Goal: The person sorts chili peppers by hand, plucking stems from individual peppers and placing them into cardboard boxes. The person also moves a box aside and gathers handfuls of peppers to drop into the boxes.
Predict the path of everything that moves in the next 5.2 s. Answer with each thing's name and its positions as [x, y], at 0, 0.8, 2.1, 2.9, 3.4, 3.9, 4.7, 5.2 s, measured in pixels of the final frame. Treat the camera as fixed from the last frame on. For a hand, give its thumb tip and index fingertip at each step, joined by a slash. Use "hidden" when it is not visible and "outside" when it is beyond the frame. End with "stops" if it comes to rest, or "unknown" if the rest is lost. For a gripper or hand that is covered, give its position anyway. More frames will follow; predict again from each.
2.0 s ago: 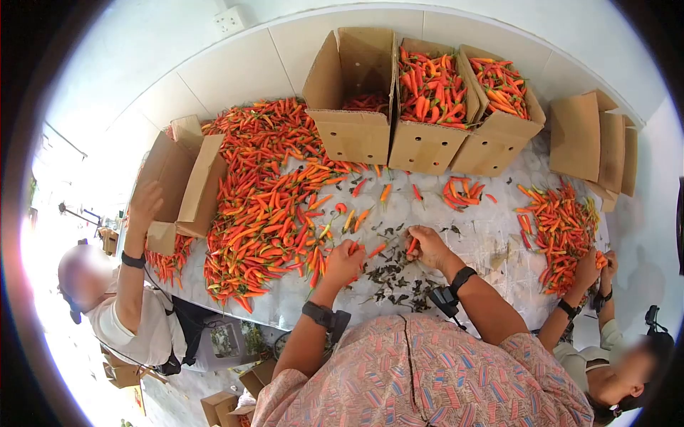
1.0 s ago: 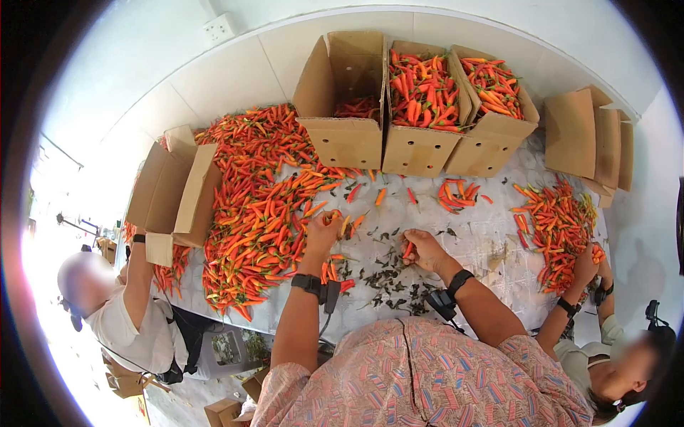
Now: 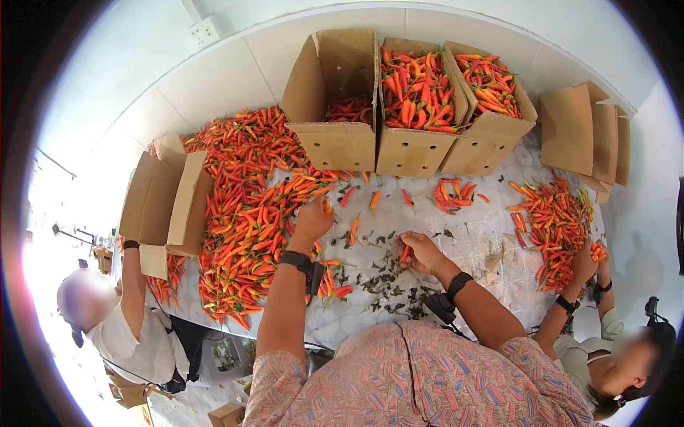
handful of red chili peppers: [406, 254] [405, 254] [407, 256] hidden hidden [432, 251] [419, 262] [389, 269]
handful of yellow-orange chili peppers: [324, 206] [373, 212] [377, 205] [348, 228] [359, 232] [346, 214] hidden hidden
slim red chili pepper: hidden [386, 215] [405, 228] [455, 214] [612, 134] hidden hidden hidden
left hand: [328, 216]/[325, 203] [386, 219]/[382, 227] [386, 211]/[386, 213] [355, 230]/[343, 233] [362, 239]/[353, 234] [353, 217]/[358, 213] [304, 188]/[299, 181] [333, 265]/[331, 260]
right hand: [403, 235]/[397, 242] [403, 232]/[398, 240] [403, 238]/[399, 242] [448, 221]/[446, 223] [600, 134]/[592, 143] [425, 232]/[422, 234] [412, 244]/[410, 250] [377, 256]/[371, 259]

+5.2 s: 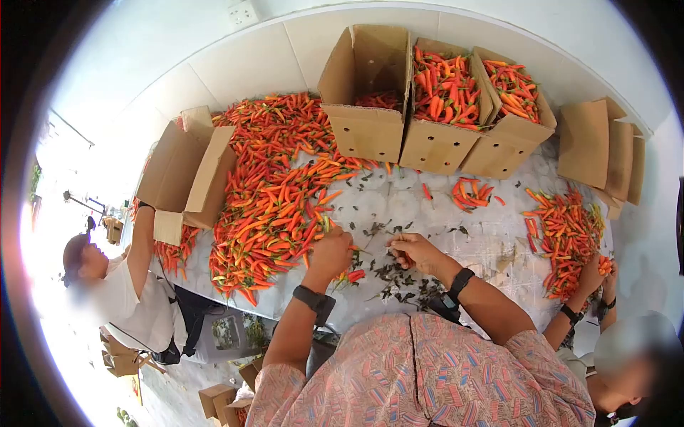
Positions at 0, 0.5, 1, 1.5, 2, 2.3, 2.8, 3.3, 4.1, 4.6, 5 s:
left hand: [349, 248]/[348, 243] [387, 249]/[380, 247] [359, 280]/[353, 272] [357, 274]/[353, 270] [378, 250]/[378, 248] [348, 269]/[343, 268] [334, 258]/[329, 257] [349, 266]/[342, 265] [368, 258]/[369, 248] [334, 255]/[323, 254] [318, 263]/[311, 265]

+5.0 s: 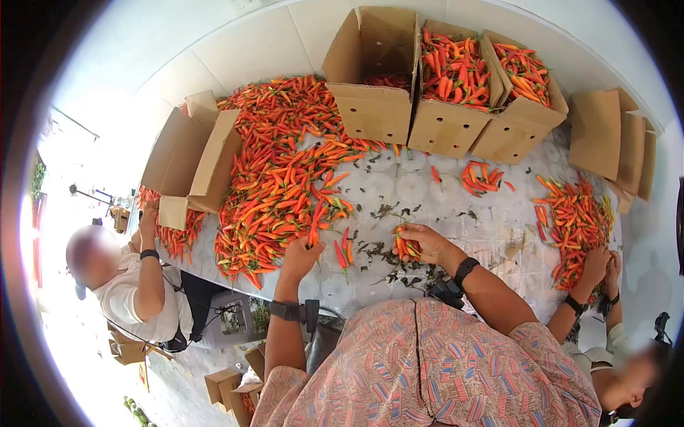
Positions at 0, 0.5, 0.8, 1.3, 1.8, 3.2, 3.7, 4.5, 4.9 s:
open cardboard box with a few chilies: [373, 81] [373, 81] [373, 81] [373, 81] [373, 81] [365, 64] [368, 64] [369, 66] [373, 69]
handful of red chili peppers: [406, 248] [406, 248] [406, 247] [406, 247] [390, 241] hidden hidden hidden hidden
small bunch of red and orange chilies: [344, 251] [342, 243] [346, 240] [349, 232] [365, 216] hidden hidden hidden hidden
left hand: [324, 245]/[316, 248] [341, 253]/[332, 254] [348, 249]/[337, 248] [350, 247]/[341, 241] [370, 230]/[361, 225] [349, 134]/[344, 112] [367, 153]/[367, 132] [408, 159]/[406, 141] [396, 194]/[395, 168]
right hand: [401, 232]/[396, 233] [402, 232]/[397, 233] [402, 231]/[396, 233] [402, 232]/[394, 233] [380, 222]/[374, 222] [381, 67]/[376, 28] [383, 64]/[387, 37] [383, 71]/[389, 44] [388, 80]/[395, 53]

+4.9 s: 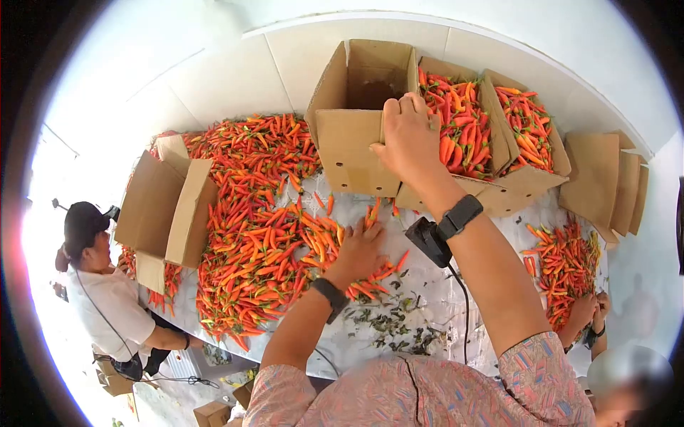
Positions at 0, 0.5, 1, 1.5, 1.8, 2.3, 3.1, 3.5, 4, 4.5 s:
open cardboard box with a few chilies: [361, 122] [351, 136] stops
orange chili pepper: hidden hidden hidden [414, 279] [462, 286] [485, 242] hidden hidden hidden hidden
left hand: [383, 260]/[383, 232] [368, 318]/[367, 295] unknown
right hand: [380, 145]/[391, 113] [378, 254]/[375, 246] [375, 261]/[386, 255] [410, 277]/[412, 272] [457, 280]/[456, 281] [483, 238]/[481, 239] [417, 289]/[423, 281] [412, 288]/[412, 281] [377, 309]/[385, 300] [382, 303]/[380, 304]

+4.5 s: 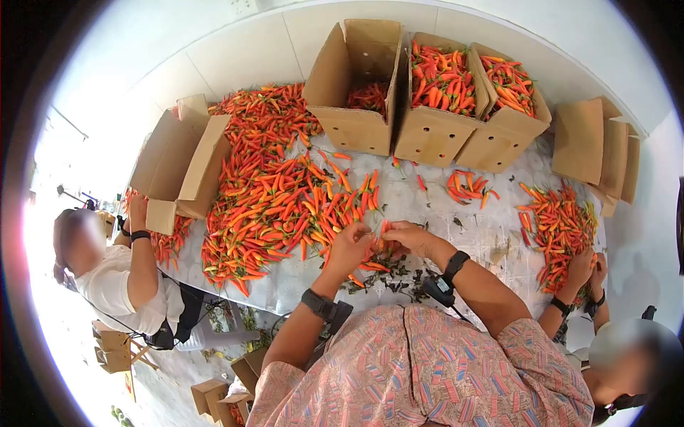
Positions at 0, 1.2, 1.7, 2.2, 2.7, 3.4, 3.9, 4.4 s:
handful of red-orange chili peppers: [386, 235] [393, 241] [399, 241] [401, 241] [397, 244] [395, 228] [353, 90] hidden
left hand: [371, 235]/[371, 232] [383, 242]/[380, 234] [377, 271]/[377, 257] [368, 250]/[366, 248] [383, 232]/[385, 230] [384, 241]/[382, 213] [364, 272]/[355, 268] [378, 248]/[372, 248]
right hand: [382, 235]/[380, 238] [383, 236]/[381, 234] [390, 232]/[388, 233] [392, 232]/[390, 233] [393, 230]/[390, 233] [383, 225]/[382, 219] [349, 69]/[366, 56] [384, 234]/[380, 237]

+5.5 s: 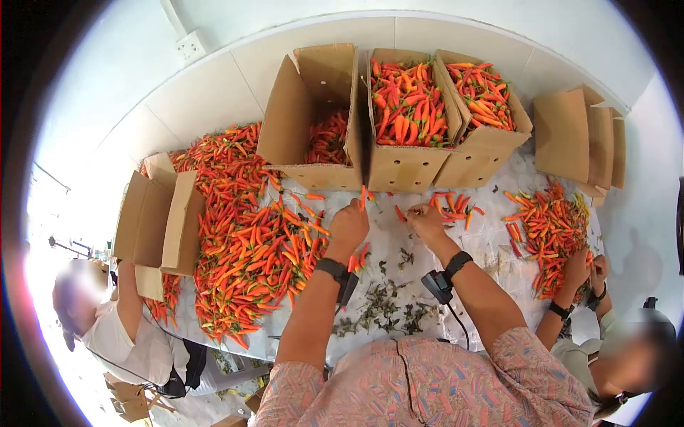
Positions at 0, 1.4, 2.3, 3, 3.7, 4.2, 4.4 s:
handful of orange and red chili peppers: [404, 213] [386, 273] [393, 265] stops
left hand: [364, 214]/[356, 210] [381, 279]/[378, 263] [354, 239]/[353, 228] [332, 229]/[332, 221] [351, 268]/[346, 254] [354, 278]/[351, 267] [353, 272]/[348, 262]
right hand: [406, 213]/[410, 211] [380, 257]/[384, 264] [387, 252]/[384, 255] [387, 255]/[382, 256] stops

